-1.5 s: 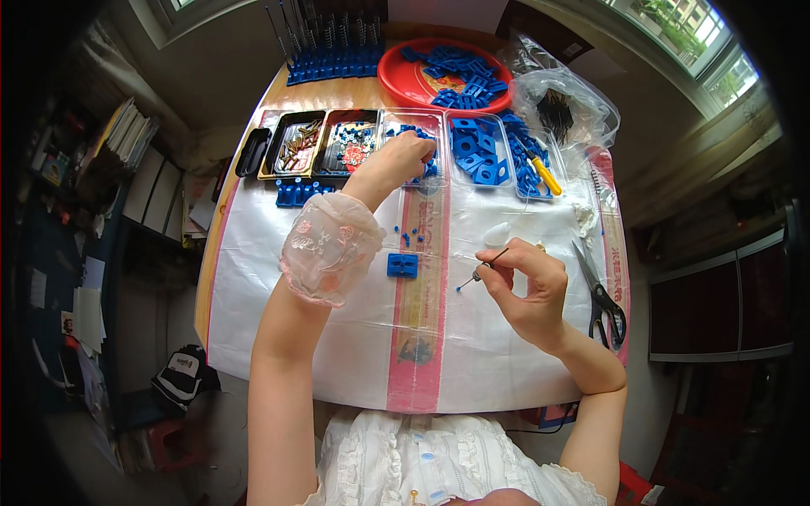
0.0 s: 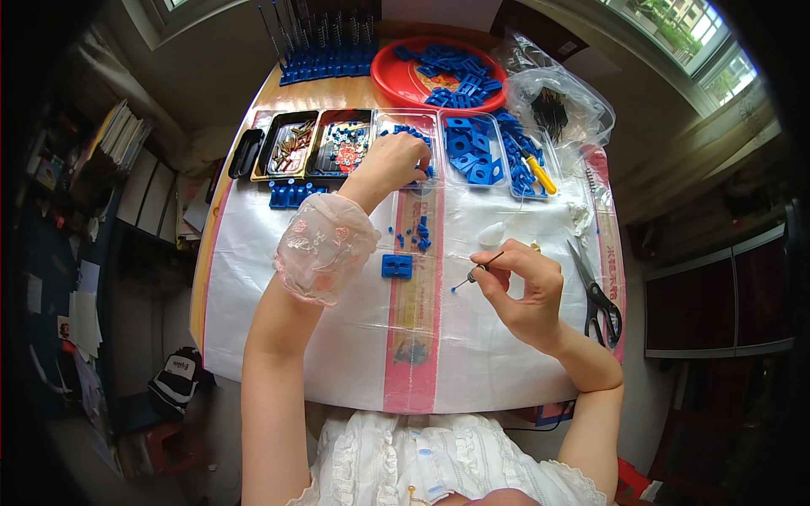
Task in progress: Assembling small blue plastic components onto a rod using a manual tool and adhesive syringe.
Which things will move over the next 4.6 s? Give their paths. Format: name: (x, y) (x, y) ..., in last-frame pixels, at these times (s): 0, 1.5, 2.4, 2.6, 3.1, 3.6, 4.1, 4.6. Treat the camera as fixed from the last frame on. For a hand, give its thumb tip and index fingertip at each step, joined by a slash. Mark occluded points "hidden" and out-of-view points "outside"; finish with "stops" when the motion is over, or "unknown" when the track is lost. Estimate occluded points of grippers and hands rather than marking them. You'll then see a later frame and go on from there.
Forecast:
small blue plastic cone: hidden hidden hidden hidden (454, 308) (452, 295) (448, 288) (447, 287)
left hand: (418, 173)/(421, 165) (416, 174)/(418, 167) (413, 218)/(414, 211) (412, 226)/(416, 214) (445, 309)/(457, 300) (442, 289)/(454, 287) (436, 282)/(451, 278) (439, 289)/(443, 278)

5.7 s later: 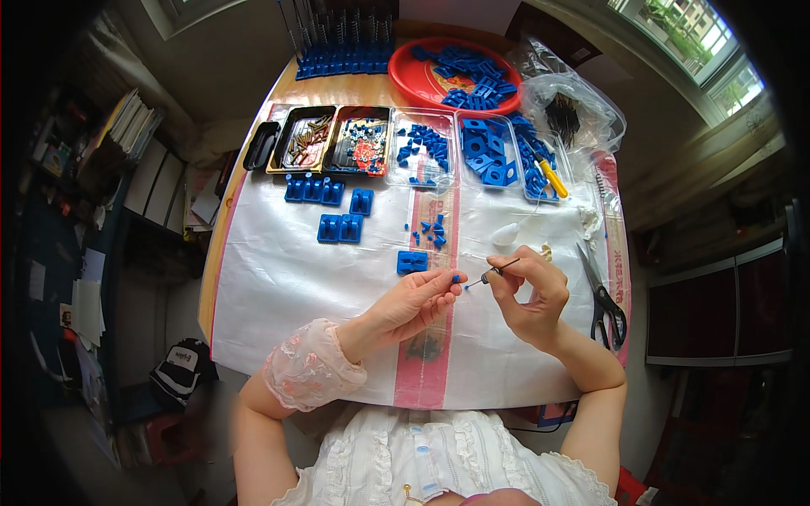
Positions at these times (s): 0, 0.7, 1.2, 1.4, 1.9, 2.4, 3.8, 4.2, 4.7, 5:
thin metal rod with black coil spring: (490, 275) (489, 276) (488, 277) (488, 278) (519, 285) (529, 282) (495, 303) (495, 303) (491, 305) (498, 300)
small blue plastic cone: (457, 280) (460, 288) (460, 289) (462, 288) (465, 288) (459, 282) (469, 295) (470, 294) (469, 297) (474, 292)
left hand: (445, 270)/(462, 275) (461, 295)/(467, 282) (461, 296)/(467, 281) (461, 295)/(467, 280) (464, 293)/(467, 281) (459, 288)/(460, 277) (466, 303)/(468, 269) stops
right hand: (486, 273)/(491, 259) (487, 275)/(489, 261) (488, 278)/(488, 267) (483, 279)/(488, 264) (512, 292)/(512, 275) (511, 290)/(505, 277) (479, 306)/(487, 293) (479, 305)/(487, 295) (475, 308)/(483, 297) (485, 303)/(478, 279)

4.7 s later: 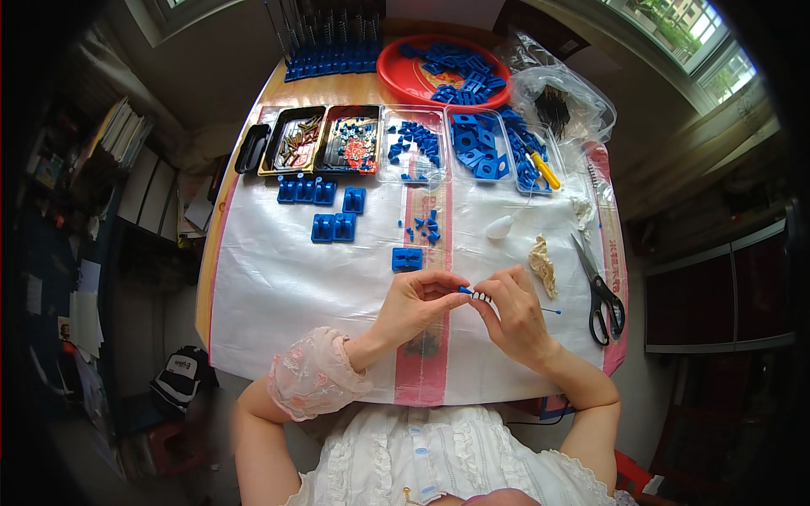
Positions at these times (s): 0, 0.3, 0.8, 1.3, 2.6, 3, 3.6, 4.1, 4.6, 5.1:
thin metal rod with black coil spring: (489, 299) (495, 293) (591, 259) (528, 252) (510, 249) (513, 249) (539, 249) (495, 283) stops
small blue plastic cone: (466, 291) (471, 285) (633, 226) (558, 220) (545, 216) (548, 213) (552, 221) (462, 281) stops
crumpled beige rag: (543, 266) (543, 266) (543, 266) (543, 266) (543, 266) (543, 266) (543, 266) (543, 266) (540, 259) (536, 237)
left hand: (463, 298)/(466, 283) (467, 302)/(466, 277) (470, 301)/(481, 300) (472, 308)/(480, 300) (465, 311)/(467, 303) (467, 311)/(469, 306) (460, 308)/(466, 296) (390, 268)/(393, 238) (394, 279)/(403, 247) (397, 274)/(403, 246)
right hand: (473, 302)/(479, 291) (482, 297)/(474, 272) (633, 240)/(622, 204) (562, 240)/(546, 199) (549, 235)/(524, 197) (553, 232)/(526, 194) (553, 242)/(537, 209) (474, 291)/(466, 277) (539, 268)/(545, 246) (533, 249)/(536, 224)

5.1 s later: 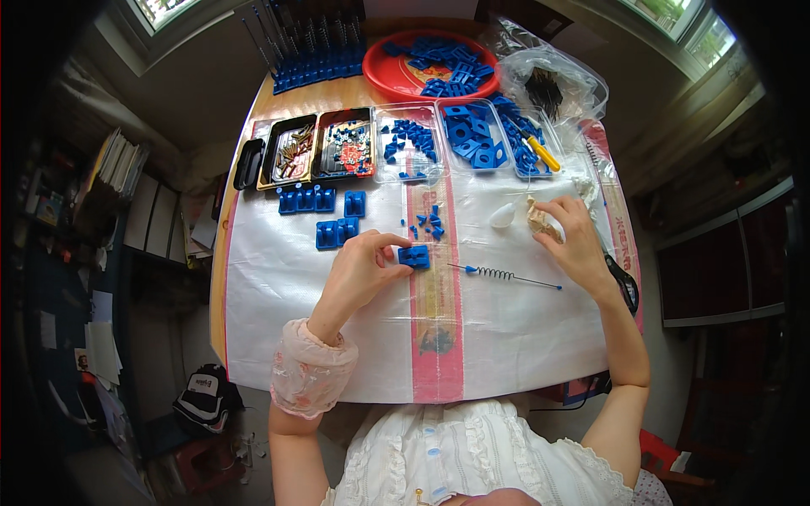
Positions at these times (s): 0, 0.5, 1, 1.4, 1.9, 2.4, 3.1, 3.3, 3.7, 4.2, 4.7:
translucent white glue squeeze bottle: (502, 216) (502, 216) (502, 216) (502, 216) (502, 216) (502, 216) (530, 234) (533, 229) (533, 240) (527, 250) (527, 252)
left hand: (406, 272)/(409, 244) (406, 271)/(407, 246) (407, 271)/(410, 244) (414, 270)/(414, 239) (414, 256)/(416, 249) (415, 256)/(416, 250) (406, 271)/(407, 241) stops
right hand: (541, 234)/(540, 209) (589, 500)/outside outside (554, 294)/(565, 290) (532, 236)/(533, 232) (507, 227)/(513, 206) (523, 242)/(525, 231) (537, 234)/(527, 228) (544, 235)/(532, 239) (528, 244)/(529, 251) (523, 250)/(527, 255)

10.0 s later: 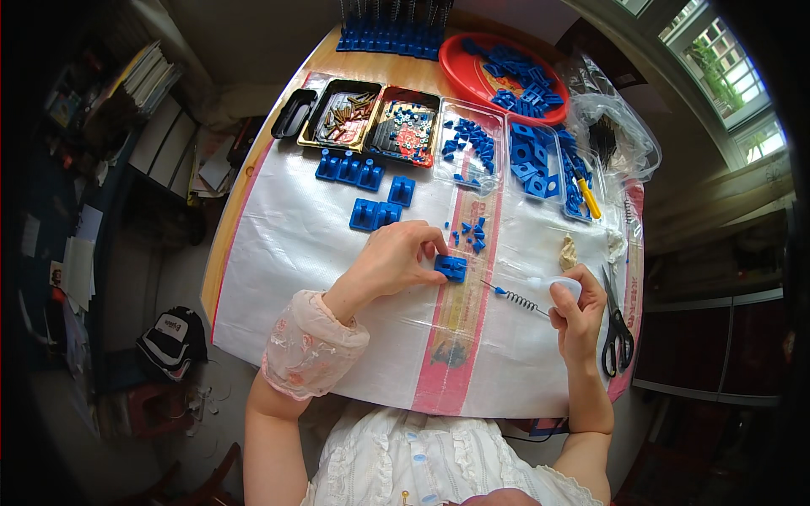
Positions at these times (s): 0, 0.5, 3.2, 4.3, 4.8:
translucent white glue squeeze bottle: (562, 288) (562, 288) hidden (582, 250) (585, 245)

